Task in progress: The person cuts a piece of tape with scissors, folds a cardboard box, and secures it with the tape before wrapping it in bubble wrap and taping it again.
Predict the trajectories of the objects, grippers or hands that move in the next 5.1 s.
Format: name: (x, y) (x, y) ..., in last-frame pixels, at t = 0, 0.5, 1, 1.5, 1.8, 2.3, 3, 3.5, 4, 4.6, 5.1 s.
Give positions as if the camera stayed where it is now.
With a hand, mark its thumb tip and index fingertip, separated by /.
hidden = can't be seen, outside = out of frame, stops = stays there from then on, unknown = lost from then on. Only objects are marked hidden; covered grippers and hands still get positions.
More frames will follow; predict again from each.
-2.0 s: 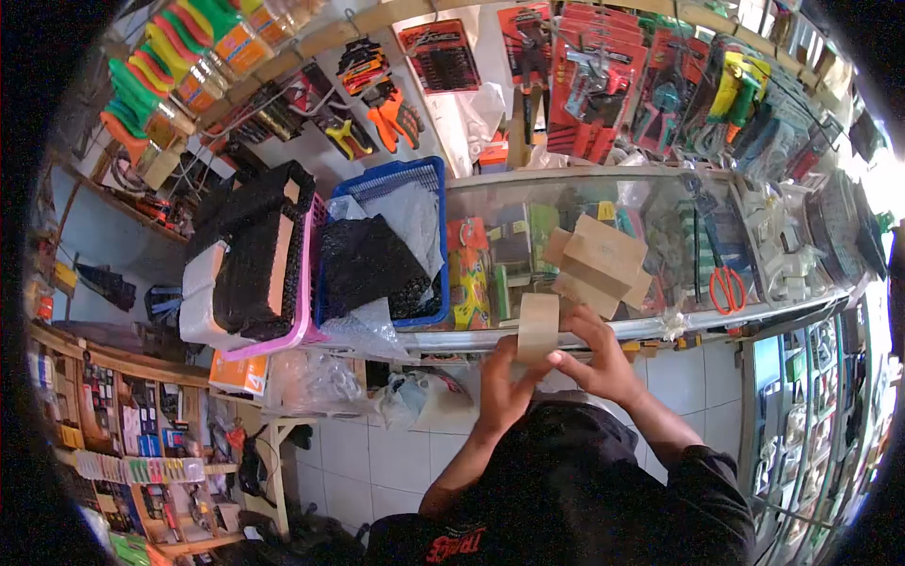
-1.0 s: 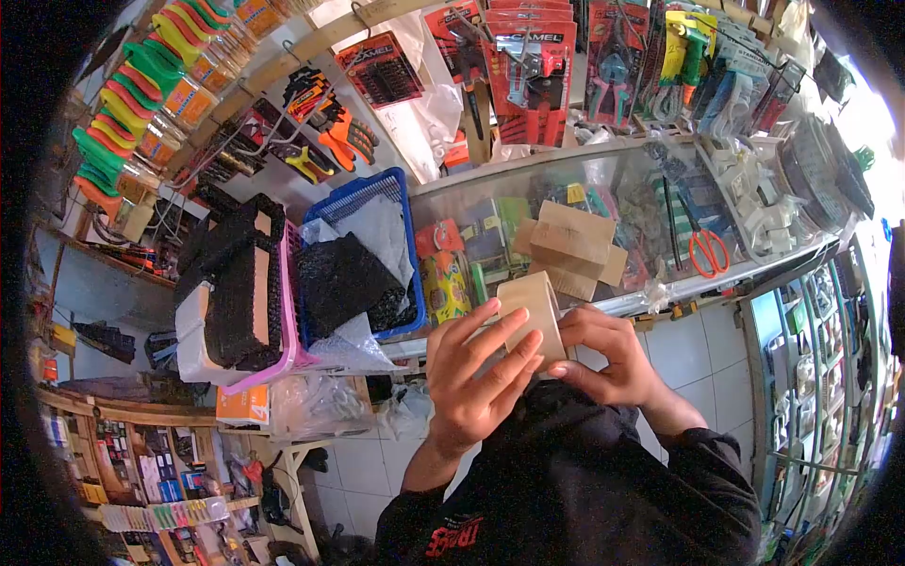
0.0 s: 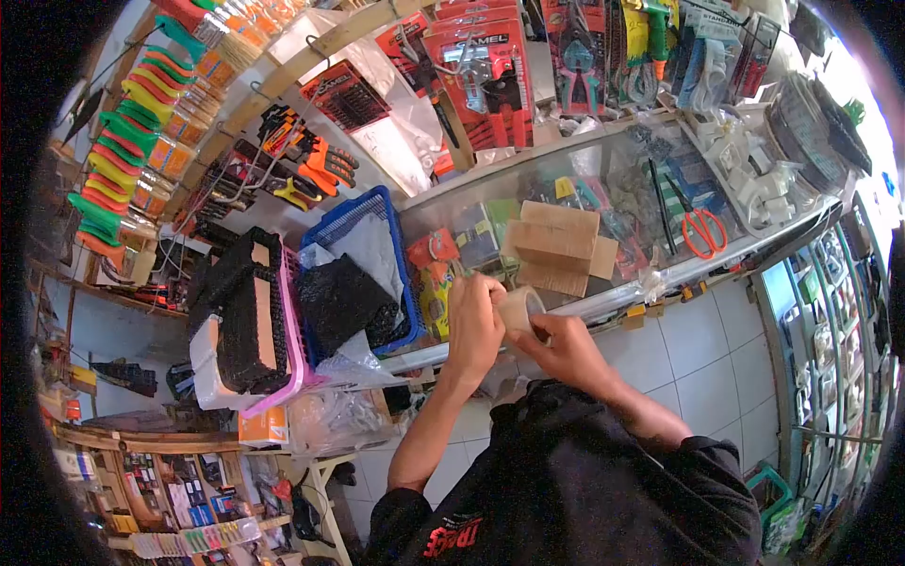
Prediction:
roll of clear packing tape: (520, 314) (535, 363) (530, 405) (536, 431) (540, 428) (544, 430) (547, 437) (544, 453) stops
orange-handled scissors: (696, 219) (696, 219) (696, 219) (689, 219) (690, 215) (702, 215) (621, 397) (595, 421) stops
left hand: (492, 303)/(497, 289) (525, 334)/(522, 320) (534, 372)/(532, 367) (531, 400)/(525, 396) (535, 397)/(531, 393) (536, 397)/(537, 386) (541, 402)/(536, 397) (537, 418)/(533, 415) stops
right hand: (515, 337)/(539, 342) (532, 373)/(545, 377) (523, 412)/(537, 421) (690, 226)/(695, 211) (696, 223)/(703, 203) (703, 231)/(716, 200) (622, 425)/(615, 375) (596, 454)/(598, 409) (584, 462)/(592, 416) (593, 454)/(589, 418) (594, 444)/(588, 415)

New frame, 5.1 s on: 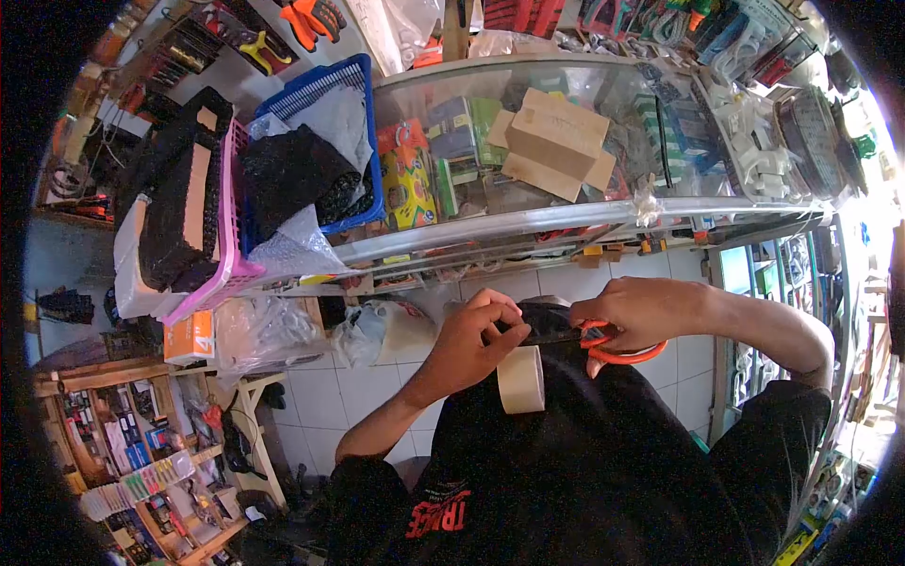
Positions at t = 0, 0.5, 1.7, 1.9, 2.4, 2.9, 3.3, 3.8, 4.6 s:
roll of clear packing tape: (520, 379) (527, 377) (491, 297) (460, 226) (417, 206) stops
orange-handled scissors: (587, 338) (621, 327) (686, 170) (678, 159) (671, 155) (680, 157) stops
piece of clear tape: hidden hidden hidden hidden hidden (622, 177) (616, 171) (613, 162) (616, 139)
left hand: (525, 334)/(518, 326) (528, 333)/(519, 329) (523, 326)/(476, 220) (482, 242)/(466, 148) (512, 201)/(489, 133) (576, 195)/(582, 155) (622, 201)/(598, 156) (627, 236)/(621, 161) (583, 181)/(592, 137)
right hand: (593, 363)/(585, 328) (629, 376)/(628, 309) (680, 169)/(696, 160) (678, 163)/(686, 146) (681, 171)/(682, 145) (631, 190)/(624, 170) (625, 178)/(615, 163) (630, 169)/(627, 159) (629, 146)/(637, 137)

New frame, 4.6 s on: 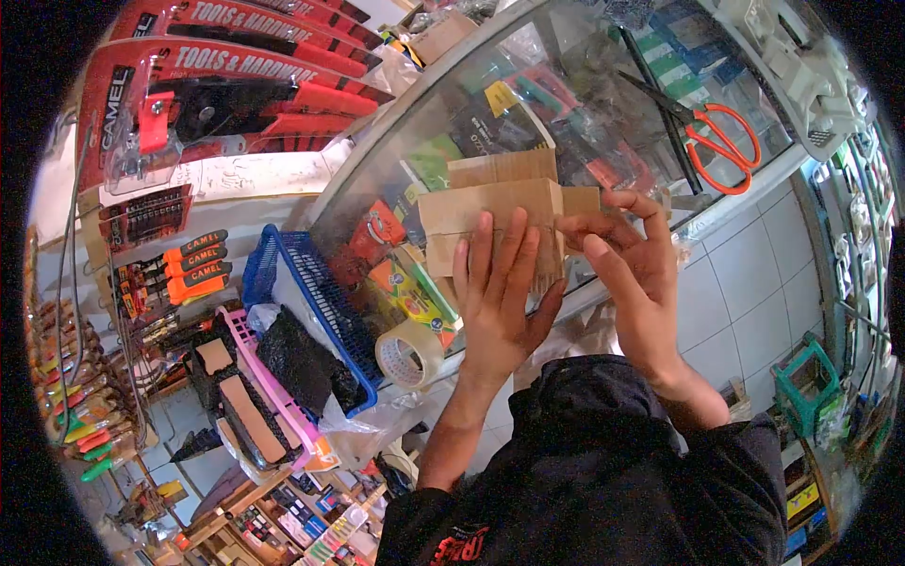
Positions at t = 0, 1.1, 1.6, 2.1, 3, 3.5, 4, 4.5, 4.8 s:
piece of clear tape: (566, 232) (551, 220) (558, 221) (552, 229) stops
right hand: (588, 244)/(605, 192) (586, 280)/(607, 175) (633, 210)/(606, 167) (640, 172)/(582, 171) (640, 167)/(579, 170) (629, 174)/(582, 169) (560, 226)/(561, 241) stops

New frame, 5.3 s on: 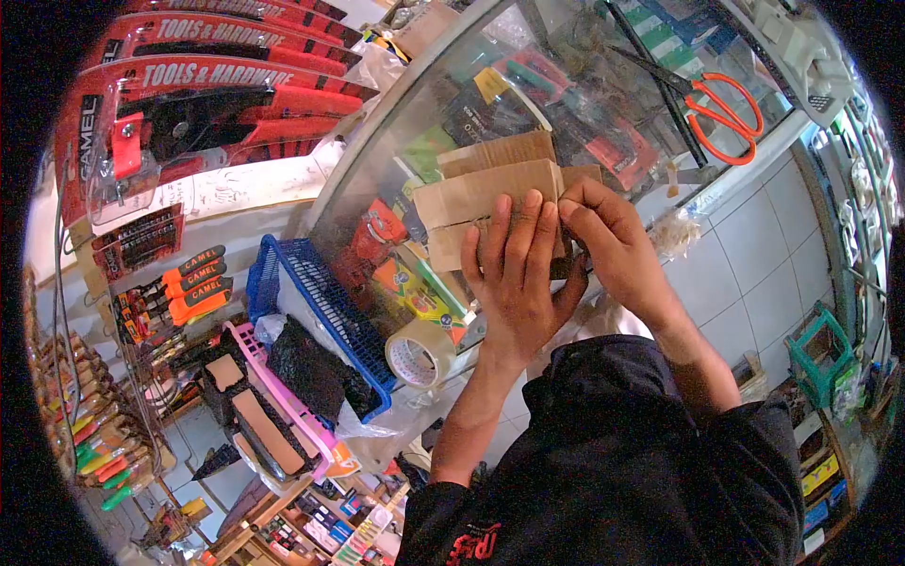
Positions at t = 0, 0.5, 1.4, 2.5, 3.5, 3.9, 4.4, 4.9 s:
small cardboard box: (492, 207) (494, 207) (508, 214) (509, 200) stops
piece of clear tape: (557, 211) (557, 211) (561, 217) (543, 209) stops
left hand: (581, 257)/(545, 203) (580, 264)/(548, 204) (579, 275)/(532, 204) (554, 267)/(545, 189) (554, 268)/(542, 191) (548, 265)/(541, 188) stops
right hand: (563, 206)/(564, 222) (563, 206)/(560, 225) (587, 227)/(574, 211) (548, 259)/(555, 196) (545, 256)/(549, 194) (544, 256)/(548, 189) stops

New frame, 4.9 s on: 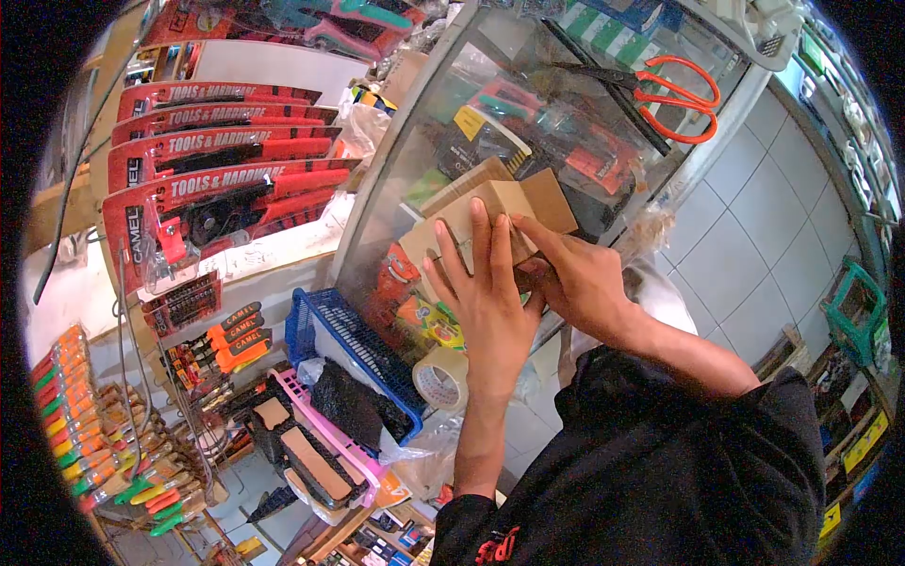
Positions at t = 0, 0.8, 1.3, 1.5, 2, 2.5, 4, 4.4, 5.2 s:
small cardboard box: (484, 229) (484, 230) (484, 230) (484, 231) (486, 232) (512, 234) (465, 330) (473, 303) (474, 297)
left hand: (534, 281)/(500, 213) (534, 281)/(501, 219) (537, 284)/(503, 217) (534, 285)/(504, 218) (517, 292)/(501, 219) (524, 276)/(492, 204) (504, 362)/(468, 330) (502, 345)/(458, 303) (501, 333)/(463, 292)
right hand: (526, 272)/(517, 211) (532, 270)/(514, 213) (531, 267)/(515, 211) (528, 274)/(515, 214) (521, 285)/(520, 220) (530, 284)/(550, 241) (538, 403)/(490, 379) (513, 327)/(428, 310) (504, 329)/(429, 304)

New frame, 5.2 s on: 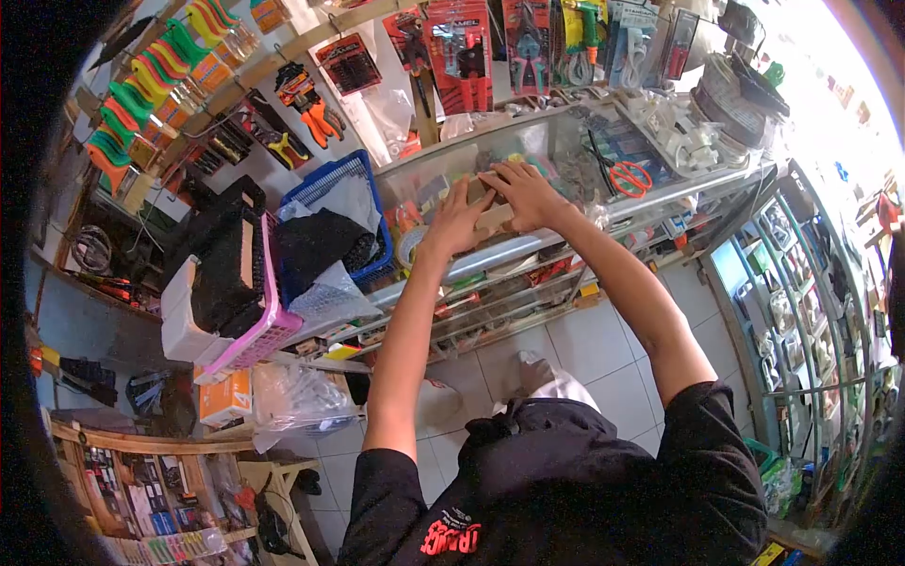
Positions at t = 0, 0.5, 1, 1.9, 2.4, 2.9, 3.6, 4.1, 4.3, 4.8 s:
small cardboard box: (486, 207) (488, 197) (491, 180) (491, 180) (491, 180) (491, 180) (491, 180) (487, 185) (483, 176) (490, 176)
small brass part in clear plastic bag: hidden hidden (658, 84) (665, 81) (698, 100) (615, 186) (503, 176) (488, 183) (482, 174) (482, 174)
left hand: (490, 233)/(491, 191) (485, 231)/(484, 199) (556, 174)/(538, 164) (649, 176)/(643, 163) (651, 165)/(635, 142) (626, 179)/(611, 169) (486, 202)/(464, 181) (498, 222)/(474, 191) (493, 227)/(468, 193) (481, 226)/(463, 190)
right hand: (498, 224)/(483, 172) (507, 220)/(494, 179) (663, 88)/(665, 88) (672, 81)/(675, 86) (702, 104)/(701, 110) (624, 201)/(618, 210) (538, 178)/(533, 174) (509, 181)/(504, 177) (504, 161)/(497, 143) (513, 157)/(509, 142)

